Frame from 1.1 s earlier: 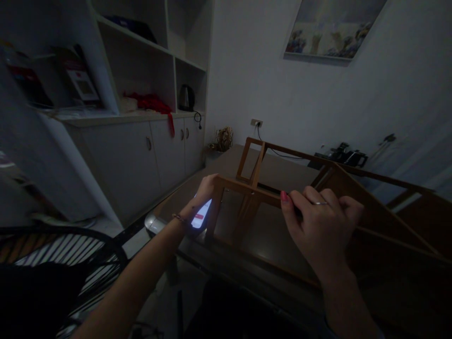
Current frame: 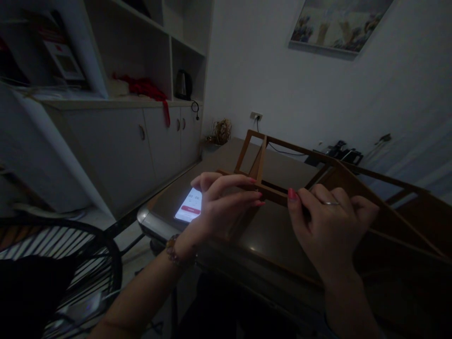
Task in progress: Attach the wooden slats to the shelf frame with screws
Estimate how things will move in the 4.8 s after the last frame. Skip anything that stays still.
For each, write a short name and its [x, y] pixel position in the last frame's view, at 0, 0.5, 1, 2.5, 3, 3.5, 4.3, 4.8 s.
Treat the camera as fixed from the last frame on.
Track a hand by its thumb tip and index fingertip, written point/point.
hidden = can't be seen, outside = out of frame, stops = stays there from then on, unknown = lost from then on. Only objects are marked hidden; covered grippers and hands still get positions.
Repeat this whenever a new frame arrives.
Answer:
wooden shelf frame: [325, 196] [325, 196] [327, 197] [360, 213] [361, 214] [358, 214] [365, 217] [365, 217]
left hand: [256, 201]/[256, 196] [257, 194]/[254, 190] [256, 191]/[259, 181] [255, 193]/[258, 190] [261, 194]/[257, 187] [252, 189]/[253, 187] [255, 193]/[255, 187] [253, 193]/[252, 190]

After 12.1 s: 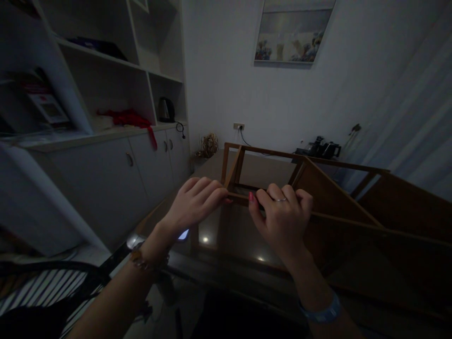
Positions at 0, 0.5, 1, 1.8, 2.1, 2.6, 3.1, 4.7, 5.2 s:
wooden shelf frame: [308, 205] [308, 205] [308, 206] [309, 206] [309, 206] [307, 206] [288, 197] [314, 210] [309, 202]
left hand: [228, 198]/[223, 195] [225, 197]/[219, 196] [226, 197]/[221, 197] [224, 193]/[217, 202] [223, 196]/[216, 203] [189, 194]/[186, 201] [203, 198]/[204, 198] unknown
right hand: [251, 196]/[259, 204] [251, 196]/[259, 204] [252, 196]/[260, 203] [251, 196]/[259, 203] [251, 196]/[259, 203] [251, 196]/[259, 204] [251, 198]/[261, 208] [254, 204]/[262, 214] [254, 196]/[259, 204]

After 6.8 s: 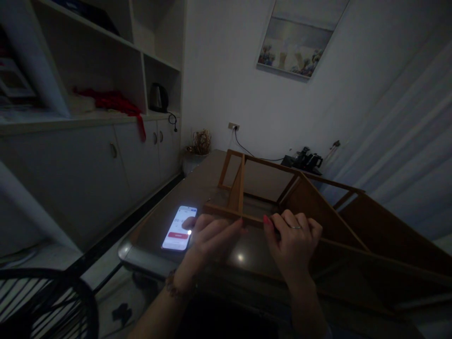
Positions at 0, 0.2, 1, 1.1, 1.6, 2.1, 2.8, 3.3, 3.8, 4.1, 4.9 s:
wooden shelf frame: [300, 218] [300, 217] [300, 218] [300, 218] [300, 219] [301, 218] [301, 219] [299, 221] [311, 220] [317, 222] [304, 222]
left hand: [234, 229]/[239, 223] [232, 233]/[238, 224] [237, 223]/[232, 220] [237, 220]/[231, 217] [239, 219]/[241, 210] [244, 218]/[244, 209] [243, 220]/[244, 209] stops
right hand: [266, 217]/[271, 226] [266, 217]/[272, 227] [265, 216]/[271, 226] [265, 216]/[271, 227] [266, 217]/[271, 227] [266, 217]/[271, 226] [287, 250]/[285, 234] [269, 275]/[256, 265] [276, 268]/[273, 268] [279, 284]/[273, 282] [255, 260]/[246, 253]

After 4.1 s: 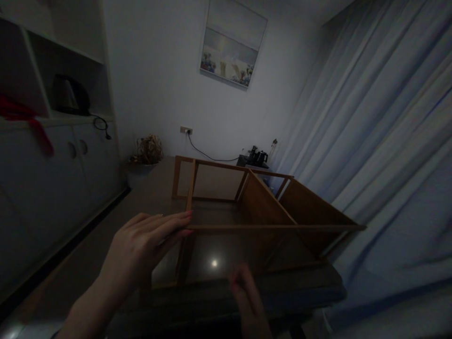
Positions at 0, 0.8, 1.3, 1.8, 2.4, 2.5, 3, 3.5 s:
wooden shelf frame: [254, 215] [246, 217] [243, 216] stops
small metal hex key: hidden [192, 249] [185, 242] [184, 241] [179, 241] [185, 239] [180, 240] hidden
right hand: [236, 282]/[231, 282] [202, 272]/[192, 269] [196, 265]/[186, 258] [191, 263]/[181, 258] [187, 261]/[175, 256] [190, 261]/[180, 254] [177, 259]/[166, 257] [180, 272]/[168, 266]

